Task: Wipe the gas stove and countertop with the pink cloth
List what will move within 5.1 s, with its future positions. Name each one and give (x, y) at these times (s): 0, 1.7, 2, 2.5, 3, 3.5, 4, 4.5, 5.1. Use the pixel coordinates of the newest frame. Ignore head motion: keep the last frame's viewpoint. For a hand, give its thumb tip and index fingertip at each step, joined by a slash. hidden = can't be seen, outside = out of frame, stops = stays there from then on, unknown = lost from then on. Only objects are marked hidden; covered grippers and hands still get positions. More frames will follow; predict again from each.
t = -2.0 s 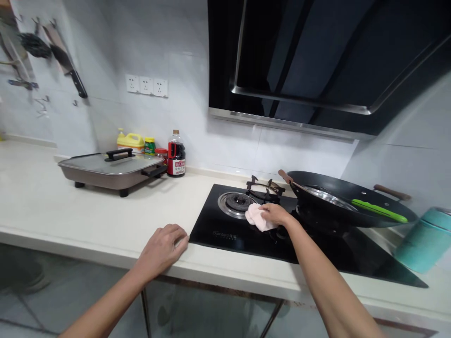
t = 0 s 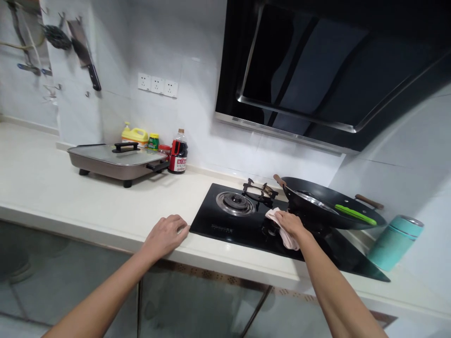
pink cloth: (283, 229) hidden (309, 247) (280, 247) (237, 219) (259, 214) (239, 229) (305, 250) (284, 239)

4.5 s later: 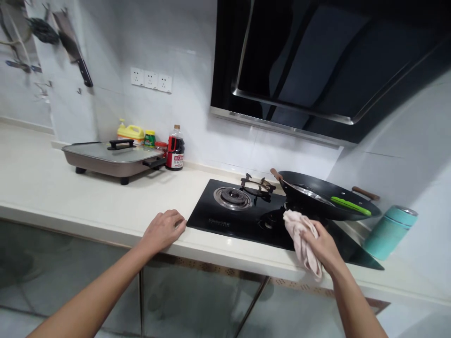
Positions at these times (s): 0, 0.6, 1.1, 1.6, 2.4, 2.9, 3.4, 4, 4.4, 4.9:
pink cloth: (302, 241) (281, 231) (285, 245) (212, 215) (348, 261) (392, 284) (355, 255) (320, 239) (304, 250) (304, 248)
right hand: (301, 230)/(299, 222) (273, 221)/(276, 215) (283, 245)/(281, 231) (203, 229)/(201, 221) (344, 255)/(341, 250) (395, 262)/(390, 259) (368, 240)/(364, 233) (313, 230)/(310, 228) (316, 259)/(303, 255) (305, 247)/(301, 241)

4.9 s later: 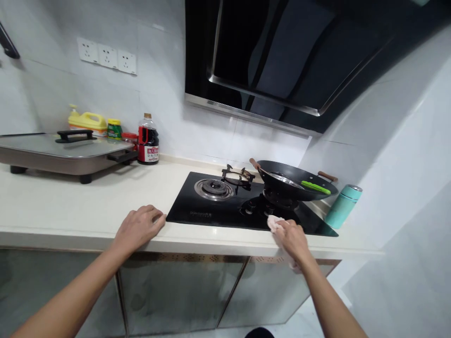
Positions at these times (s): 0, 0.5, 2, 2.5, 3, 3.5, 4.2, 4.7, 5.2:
pink cloth: (279, 230) (169, 226) (217, 237) (208, 216) (212, 214) (216, 214) (114, 229) (246, 248) (185, 247)
left hand: (163, 217)/(162, 221) (162, 213)/(158, 222) (163, 214)/(160, 222) (158, 214)/(158, 224) (233, 223)/(224, 205) (227, 220)/(228, 215) (128, 220)/(119, 207) (253, 274)/(251, 242) (177, 276)/(183, 250)
right hand: (280, 229)/(276, 224) (168, 234)/(166, 231) (215, 260)/(210, 250) (230, 208)/(227, 204) (247, 225)/(244, 226) (257, 223)/(254, 223) (254, 224)/(250, 224) (256, 224)/(253, 224) (256, 225)/(253, 227)

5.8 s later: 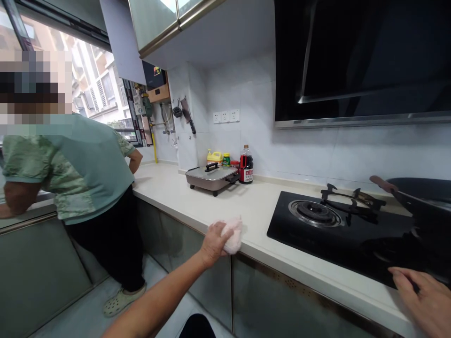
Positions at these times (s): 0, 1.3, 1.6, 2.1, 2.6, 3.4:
pink cloth: (231, 236) (273, 248) (371, 292) (348, 298) (266, 251) outside
left hand: (227, 250)/(232, 232) (272, 270)/(277, 246) (379, 330)/(372, 284) (293, 246)/(292, 229) (259, 218)/(259, 221) (264, 220)/(260, 223)
right hand: (397, 274)/(388, 276) (392, 268)/(380, 267) (407, 273)/(394, 270) (340, 293)/(346, 268) (263, 260)/(266, 243) outside

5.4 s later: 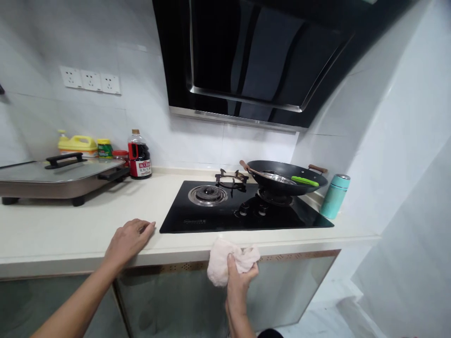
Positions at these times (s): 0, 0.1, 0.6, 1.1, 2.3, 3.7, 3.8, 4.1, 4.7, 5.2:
pink cloth: (229, 260) (235, 260) (295, 252) (183, 275) (296, 216) (228, 204) (223, 207) (216, 208) (267, 218) (252, 206)
right hand: (235, 254)/(253, 259) (242, 252)/(257, 258) (297, 243)/(301, 248) (189, 263)/(210, 258) (290, 218)/(299, 211) (234, 209)/(227, 201) (225, 212)/(220, 202) (218, 218)/(219, 207) (264, 211)/(265, 208) (253, 198)/(251, 194)

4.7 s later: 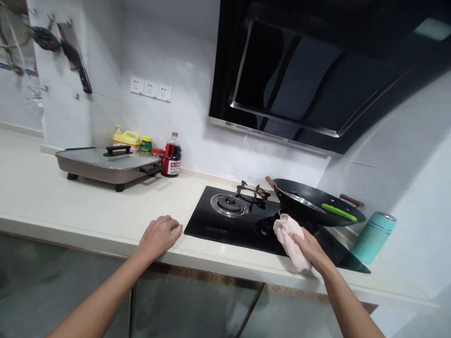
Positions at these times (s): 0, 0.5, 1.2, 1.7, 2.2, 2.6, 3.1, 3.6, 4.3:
pink cloth: (291, 240) (274, 223) (272, 223) (296, 247) (288, 245) (220, 231) (255, 248) (238, 243) (213, 236)
right hand: (290, 232)/(289, 229) (277, 215)/(274, 210) (274, 234)/(276, 219) (303, 247)/(307, 232) (285, 252)/(282, 241) (217, 239)/(215, 230) (258, 262)/(250, 247) unknown

